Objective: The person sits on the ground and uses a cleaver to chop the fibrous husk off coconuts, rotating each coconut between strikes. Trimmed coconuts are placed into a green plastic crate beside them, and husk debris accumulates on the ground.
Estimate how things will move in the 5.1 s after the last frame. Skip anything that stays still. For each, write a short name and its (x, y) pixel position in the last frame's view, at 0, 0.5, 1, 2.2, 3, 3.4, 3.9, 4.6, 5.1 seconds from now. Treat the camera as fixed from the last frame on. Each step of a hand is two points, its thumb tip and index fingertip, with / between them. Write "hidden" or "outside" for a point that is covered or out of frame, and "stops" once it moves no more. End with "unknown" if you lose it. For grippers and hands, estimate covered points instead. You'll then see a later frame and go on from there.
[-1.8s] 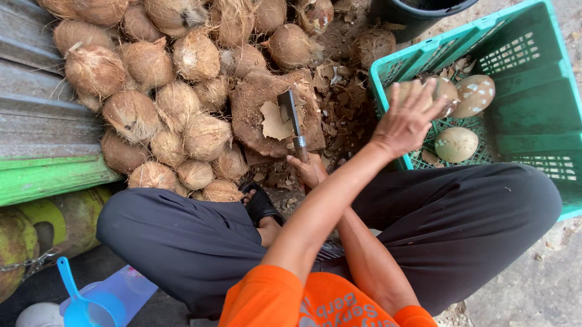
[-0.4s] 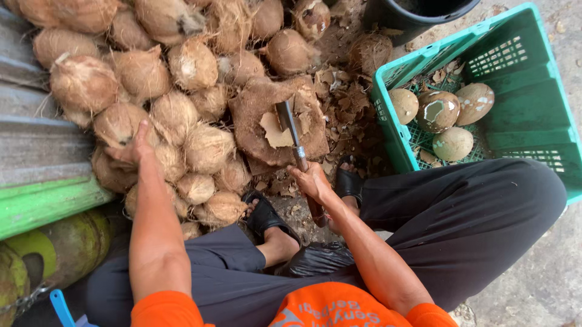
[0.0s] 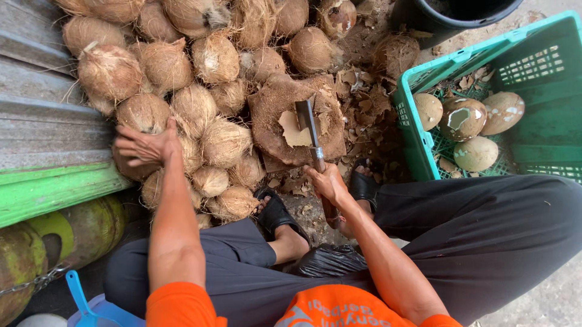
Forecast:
steel cleaver with wooden handle: (315, 145) (311, 147) (309, 138) (364, 98) (366, 98) (343, 108) (318, 139) (334, 121) (335, 111)
brown fibrous coconut: (144, 117) (146, 120) (177, 114) (278, 120) (278, 128) (277, 127) (276, 129) (271, 118) (286, 122)
flat tan coconut shell fragment: (294, 129) (294, 129) (294, 129) (333, 50) (346, 49) (352, 48) stops
left hand: (172, 120)/(120, 128) (169, 119)/(112, 112) (197, 119)/(151, 101) (293, 136)/(260, 90) (265, 104)/(259, 99) (269, 103)/(261, 99) (280, 118)/(246, 89) (259, 88)/(240, 93) (267, 95)/(262, 113)
right hand: (306, 167)/(313, 178) (304, 168)/(312, 181) (300, 161)/(308, 172) (347, 128)/(354, 139) (338, 144)/(341, 158) (326, 147)/(333, 162) (311, 160)/(321, 170) (323, 147)/(327, 156) (323, 147)/(325, 154)

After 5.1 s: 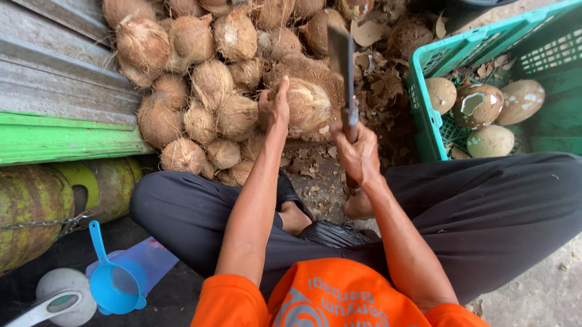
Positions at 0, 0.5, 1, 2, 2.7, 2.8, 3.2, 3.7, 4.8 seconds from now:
steel cleaver with wooden handle: (348, 95) (366, 89) (373, 79) (327, 125) (335, 108) (374, 66) (349, 76) (322, 126) (327, 131)
brown fibrous coconut: (300, 106) (293, 106) (294, 110) (291, 100) (292, 100) (291, 103) (291, 101) (292, 116) (288, 110)
left hand: (283, 81)/(279, 100) (288, 93)/(272, 82) (277, 98)/(273, 91) (290, 89)/(268, 83) (278, 80)/(275, 84) (277, 79)/(275, 83) (283, 84)/(278, 84) (286, 103)/(268, 99) (290, 96)/(273, 93)
right hand: (334, 130)/(336, 138) (348, 125)/(351, 134) (342, 129)/(342, 143) (321, 148)/(331, 156) (327, 131)/(336, 144) (343, 112)/(348, 134) (332, 115)/(339, 130) (327, 148)/(332, 156) (320, 155)/(326, 162)

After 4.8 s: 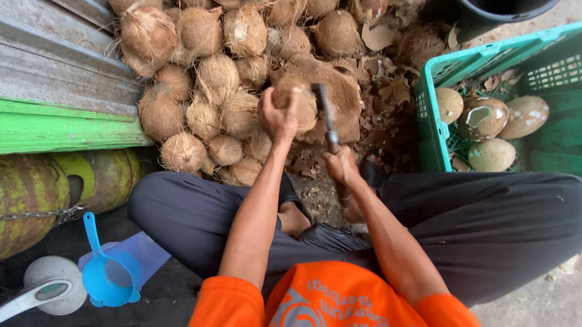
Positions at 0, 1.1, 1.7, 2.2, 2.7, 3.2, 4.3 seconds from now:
steel cleaver with wooden handle: (329, 129) (343, 104) (382, 70) (386, 80) (329, 108) (358, 100) (325, 122)
left hand: (294, 91)/(276, 87) (291, 80)/(275, 81) (291, 80)/(280, 80) (293, 81)/(283, 79) (317, 103)/(282, 78) (287, 84)/(277, 91) (294, 87)/(273, 83)
right hand: (321, 152)/(326, 160) (333, 137)/(341, 150) (345, 117)/(348, 133) (343, 118)/(348, 130) (322, 133)/(332, 139) (332, 127)/(343, 144) (327, 148)/(332, 156)

